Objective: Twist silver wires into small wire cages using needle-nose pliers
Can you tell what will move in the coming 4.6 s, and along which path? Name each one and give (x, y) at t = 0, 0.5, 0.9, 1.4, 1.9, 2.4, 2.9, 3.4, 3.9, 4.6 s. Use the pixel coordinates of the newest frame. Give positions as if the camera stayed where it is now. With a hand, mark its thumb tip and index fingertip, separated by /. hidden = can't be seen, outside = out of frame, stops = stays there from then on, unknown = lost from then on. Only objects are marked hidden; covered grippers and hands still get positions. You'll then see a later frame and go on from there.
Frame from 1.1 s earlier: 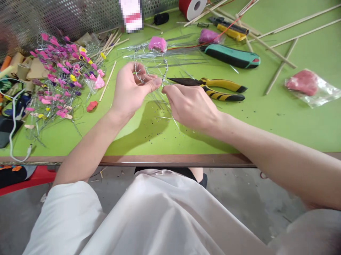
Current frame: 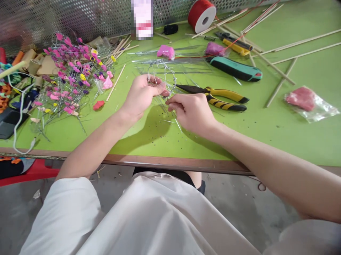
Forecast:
silver wire cage: (162, 79) (161, 80) (163, 78) (166, 80) (165, 80) (166, 81) (167, 80) (169, 80) (169, 80) (174, 76)
left hand: (164, 85)/(162, 85) (163, 82)/(161, 85) (166, 83)/(163, 83) (171, 84)/(166, 86) (169, 85)/(165, 86) (169, 84)/(167, 86) (170, 84)/(170, 87) (173, 87)/(172, 90) (165, 87)/(168, 85) (174, 93)/(168, 88)
right hand: (176, 106)/(166, 111) (157, 110)/(162, 113) (163, 101)/(165, 101) (159, 108)/(164, 104) (160, 109)/(165, 106) (161, 110)/(169, 109) (163, 111)/(171, 110) (164, 114)/(171, 112) (165, 97)/(173, 101) (171, 89)/(181, 92)

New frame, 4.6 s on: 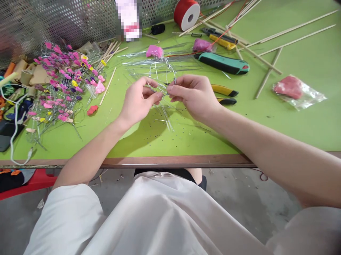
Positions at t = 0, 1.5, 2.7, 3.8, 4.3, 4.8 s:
silver wire cage: (162, 76) (168, 69) (168, 69) (166, 74) (170, 68) (174, 62)
left hand: (165, 93)/(158, 89) (160, 92)/(161, 100) (161, 95)/(162, 97) (158, 96)/(157, 106) (168, 92)/(165, 94) (168, 98)/(168, 101)
right hand: (161, 90)/(171, 91) (163, 84)/(175, 86) (166, 86)/(173, 91) (166, 90)/(173, 94) (169, 84)/(174, 90) (165, 78)/(178, 85)

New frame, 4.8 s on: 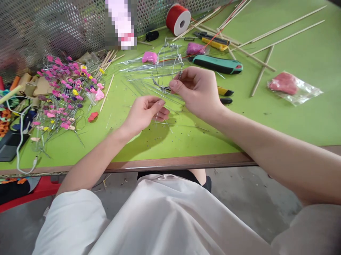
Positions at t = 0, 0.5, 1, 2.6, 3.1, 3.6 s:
silver wire cage: (168, 68) (167, 67) (162, 68) (159, 76) (157, 71) (160, 74)
left hand: (165, 102)/(165, 105) (168, 107)/(167, 108) (167, 87)/(155, 88) (169, 95)/(164, 109) unknown
right hand: (160, 83)/(173, 89) (163, 81)/(175, 88) (157, 79)/(171, 89) (164, 90)/(166, 100) (165, 92)/(157, 93) (166, 89)/(162, 97)

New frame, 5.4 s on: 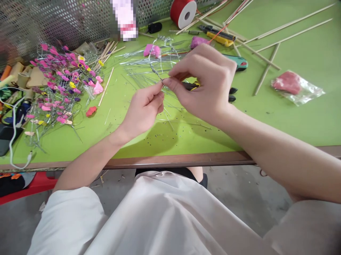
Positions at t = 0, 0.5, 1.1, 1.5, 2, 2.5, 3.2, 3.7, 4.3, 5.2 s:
right hand: (168, 79)/(170, 84) (172, 84)/(161, 91) (172, 87)/(156, 89) (174, 85)/(155, 86) (175, 74)/(165, 81) (169, 75)/(162, 82) (172, 73)/(163, 84) (166, 72)/(176, 70) (160, 80)/(183, 73) (164, 80)/(179, 70)

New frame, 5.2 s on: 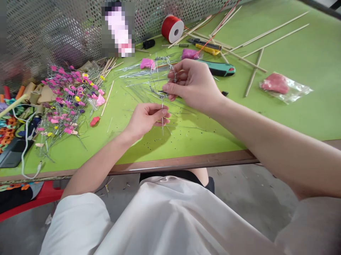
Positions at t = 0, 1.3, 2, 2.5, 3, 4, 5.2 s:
silver wire cage: (162, 79) (170, 69) (159, 80) (155, 98) (163, 84) (160, 86) (161, 91)
left hand: (173, 109)/(169, 111) (175, 120)/(169, 126) (154, 91)/(155, 94) (171, 108)/(164, 107) (155, 88)/(155, 94) (164, 101)/(156, 99) (161, 106)/(159, 97)
right hand: (158, 90)/(171, 81) (162, 80)/(177, 71) (162, 75)/(169, 85) (151, 100)/(160, 101) (153, 89)/(169, 91) (155, 82)/(175, 85) (153, 81)/(172, 88)

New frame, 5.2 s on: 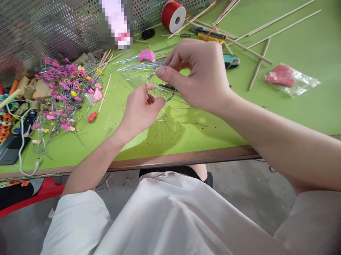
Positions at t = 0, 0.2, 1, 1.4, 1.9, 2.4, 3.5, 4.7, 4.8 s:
silver wire cage: (160, 84) (161, 83) (166, 80) (165, 83) (160, 78) (155, 84) (155, 85) (165, 65) (166, 65)
left hand: (160, 100)/(158, 90) (159, 101)/(157, 91) (163, 88)/(165, 95) (163, 93)/(164, 101) (158, 87)/(160, 96) (152, 86)/(152, 94) (145, 74)/(151, 82) (167, 99)/(171, 103) (165, 100)/(171, 103)
right hand: (152, 73)/(172, 80) (154, 70)/(173, 79) (163, 65)/(171, 70) (154, 71)/(180, 74) (164, 77)/(169, 78) (162, 90)/(168, 88) (156, 91)/(166, 88) (166, 69)/(176, 70) (169, 68)/(177, 69)

